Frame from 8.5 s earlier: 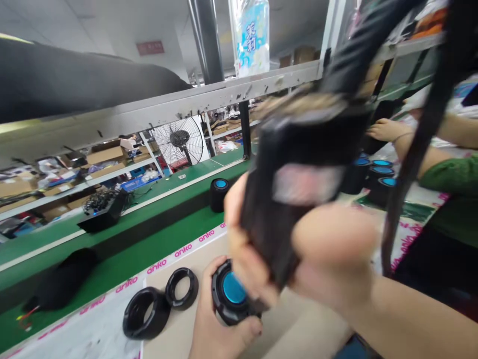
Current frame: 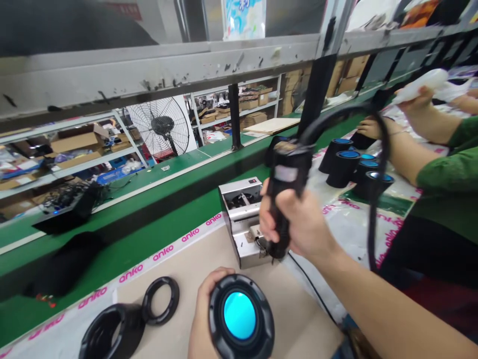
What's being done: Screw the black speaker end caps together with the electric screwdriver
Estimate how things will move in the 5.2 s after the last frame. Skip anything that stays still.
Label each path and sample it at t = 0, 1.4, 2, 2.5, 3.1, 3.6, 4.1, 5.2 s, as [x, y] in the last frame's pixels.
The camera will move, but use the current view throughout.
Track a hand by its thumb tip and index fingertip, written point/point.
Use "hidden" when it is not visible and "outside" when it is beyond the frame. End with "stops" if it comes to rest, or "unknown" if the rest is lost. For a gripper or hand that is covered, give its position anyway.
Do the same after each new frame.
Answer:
black electric screwdriver: [284, 204] hidden [270, 210] [274, 198] hidden hidden hidden hidden
black cylindrical speaker with blue center: [240, 318] [238, 319] [239, 317] [238, 317] [229, 313] [220, 341] [235, 310] [237, 323]
left hand: [273, 347]/[223, 273] [257, 349]/[221, 272] [268, 358]/[223, 270] [261, 355]/[223, 271] [263, 352]/[231, 275] [282, 323]/[230, 260] [261, 336]/[215, 267] outside/[232, 273]

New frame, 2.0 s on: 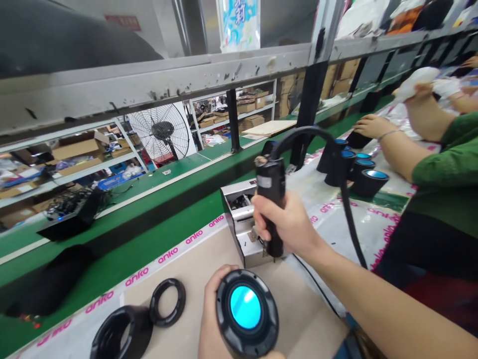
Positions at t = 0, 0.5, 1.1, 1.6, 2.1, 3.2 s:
black electric screwdriver: [272, 207] [275, 196] hidden [236, 260] hidden hidden
black cylindrical speaker with blue center: [246, 312] [245, 312] [237, 307] [229, 334] [242, 305] [245, 316]
left hand: [276, 350]/[229, 268] [269, 346]/[228, 269] [271, 341]/[237, 271] [287, 314]/[236, 257] [269, 328]/[221, 265] [287, 355]/[238, 269]

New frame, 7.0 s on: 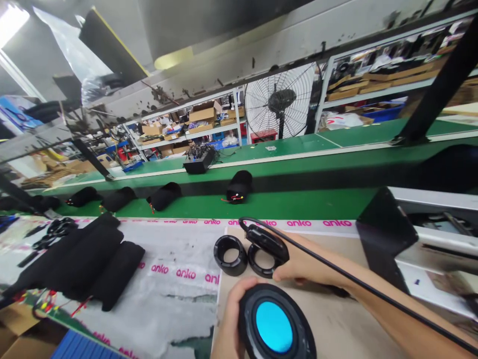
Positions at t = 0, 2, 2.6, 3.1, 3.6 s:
black electric screwdriver: [267, 242] [338, 307] hidden hidden [313, 307]
black cylindrical speaker with blue center: [275, 327] [294, 320] [293, 319] [292, 329] [290, 332]
black ring end cap: [262, 260] [297, 312] [294, 312] [293, 322] [292, 326]
left hand: [267, 352]/[255, 283] outside/[263, 253] outside/[246, 244] outside/[264, 247] outside/[277, 257]
right hand: [281, 278]/[253, 235] outside/[289, 270] unknown

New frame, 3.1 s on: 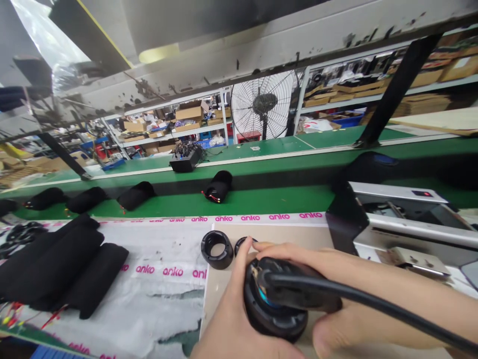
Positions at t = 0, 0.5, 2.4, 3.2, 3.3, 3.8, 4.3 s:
black electric screwdriver: hidden [288, 284] hidden outside outside hidden hidden
black cylindrical speaker with blue center: [271, 307] [270, 309] [344, 290] [380, 295] [382, 294] [375, 297] [372, 298]
black ring end cap: [272, 299] [270, 302] [344, 289] [380, 294] [382, 293] [376, 295] [374, 296]
left hand: outside/[248, 238] outside/[260, 246] [407, 334]/[322, 252] outside/[350, 256] outside/[351, 256] [450, 354]/[359, 257] outside/[361, 261]

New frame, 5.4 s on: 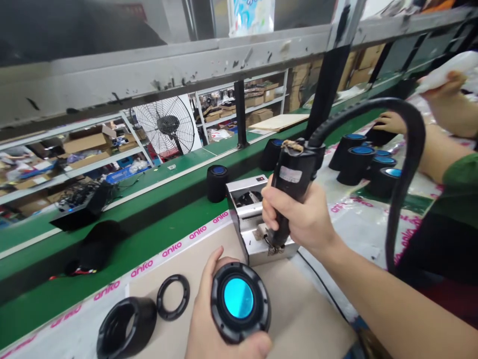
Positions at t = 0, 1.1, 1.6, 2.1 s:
left hand: [266, 329]/[219, 252] [275, 355]/[232, 261] [284, 349]/[242, 265] [275, 342]/[227, 260]

